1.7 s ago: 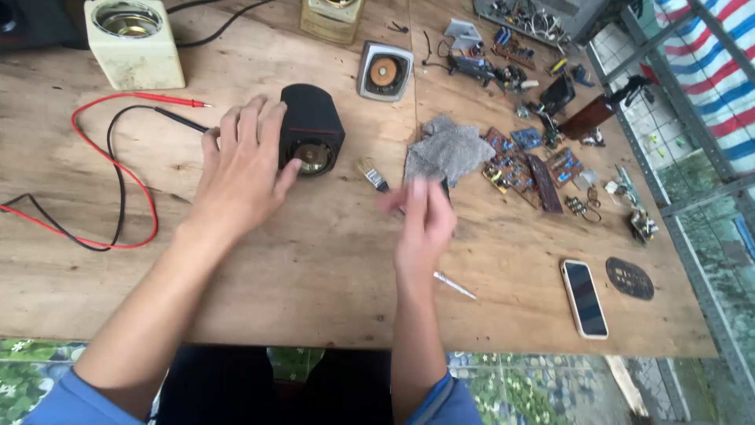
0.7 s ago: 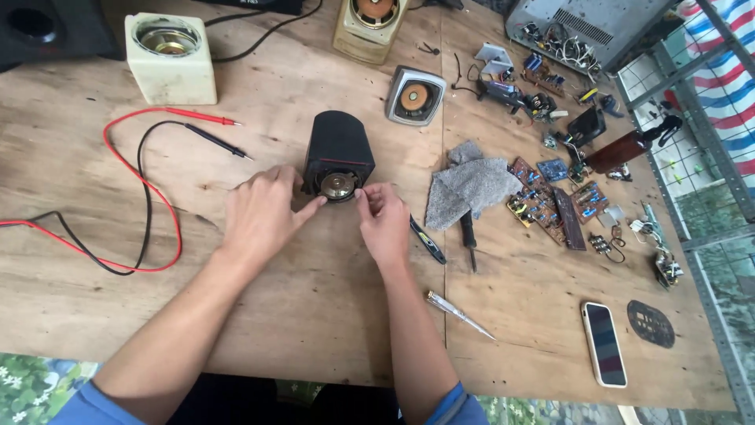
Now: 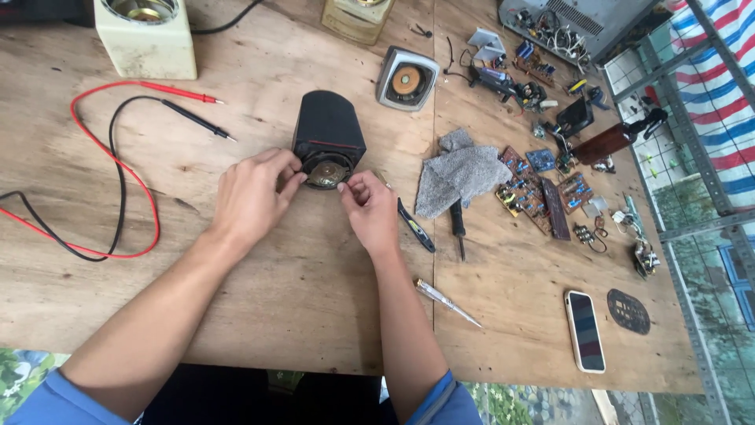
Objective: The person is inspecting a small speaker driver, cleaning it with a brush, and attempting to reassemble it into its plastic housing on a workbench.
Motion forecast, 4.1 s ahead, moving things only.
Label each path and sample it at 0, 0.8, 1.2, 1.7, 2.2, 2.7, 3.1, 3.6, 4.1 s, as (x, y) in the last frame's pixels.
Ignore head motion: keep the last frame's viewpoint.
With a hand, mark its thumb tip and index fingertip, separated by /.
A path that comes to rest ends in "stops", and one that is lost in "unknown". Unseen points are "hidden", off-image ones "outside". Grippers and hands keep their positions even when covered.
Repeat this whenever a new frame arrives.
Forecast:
left hand: (300, 178)/(299, 172) (301, 165)/(297, 173) (301, 162)/(299, 164) (304, 158)/(293, 166) (304, 174)/(291, 161) (305, 185)/(296, 164) (302, 184)/(299, 168) (301, 170)/(295, 161) (297, 168)/(290, 160)
right hand: (342, 189)/(346, 191) (342, 182)/(345, 184) (347, 177)/(349, 178) (349, 171)/(354, 176) (348, 176)/(352, 177) (340, 176)/(350, 171) (343, 175)/(353, 170) stops

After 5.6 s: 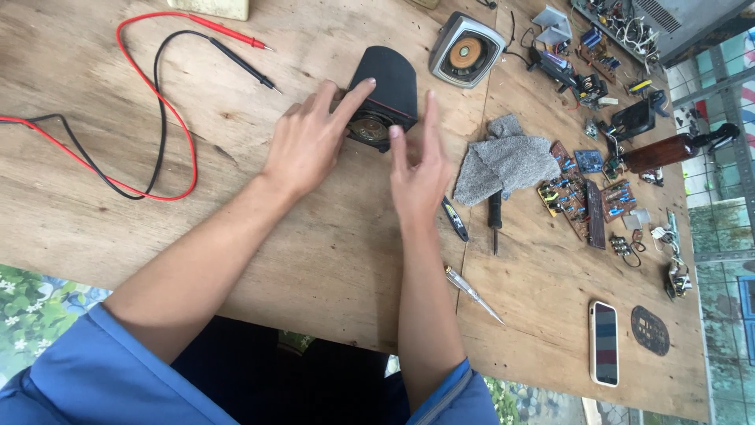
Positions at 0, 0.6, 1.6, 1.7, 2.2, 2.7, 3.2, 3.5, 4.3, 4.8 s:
right hand: (395, 126)/(435, 94) (383, 121)/(395, 93) (380, 149)/(405, 98) stops

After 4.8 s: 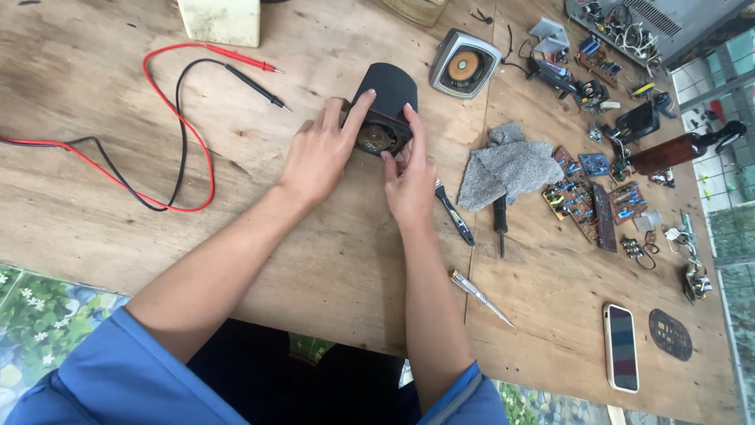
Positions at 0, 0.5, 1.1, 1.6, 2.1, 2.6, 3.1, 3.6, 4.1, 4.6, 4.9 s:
left hand: (336, 134)/(368, 88) (347, 152)/(370, 94) (348, 160)/(371, 93) (349, 160)/(370, 92) (351, 161)/(368, 93) (349, 161)/(365, 93) (339, 148)/(364, 95) (345, 157)/(370, 93) (353, 164)/(367, 92) (359, 163)/(371, 90) (361, 156)/(363, 83)
right hand: (390, 156)/(411, 110) (387, 163)/(414, 108) (381, 168)/(421, 108) (375, 167)/(415, 102) (380, 166)/(414, 111) (371, 169)/(410, 107) (377, 165)/(413, 113) (380, 166)/(417, 112) (441, 153)/(505, 124) (533, 122)/(561, 92) (418, 140)/(429, 112)

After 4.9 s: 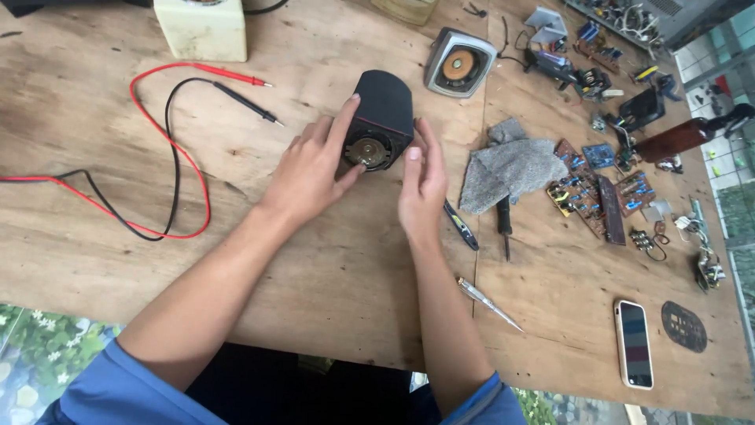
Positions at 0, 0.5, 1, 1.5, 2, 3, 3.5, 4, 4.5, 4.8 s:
left hand: (358, 168)/(355, 95) (351, 173)/(341, 115) (338, 161)/(333, 157) (339, 158)/(335, 156) (333, 146)/(332, 155) (332, 142)/(330, 142) (321, 155)/(332, 153) (331, 154)/(335, 140) stops
right hand: (415, 149)/(424, 119) (373, 169)/(403, 133) (383, 172)/(386, 172) (384, 170)/(387, 172) (386, 164)/(392, 176) (385, 159)/(389, 168) (381, 160)/(390, 168) (379, 164)/(403, 161) stops

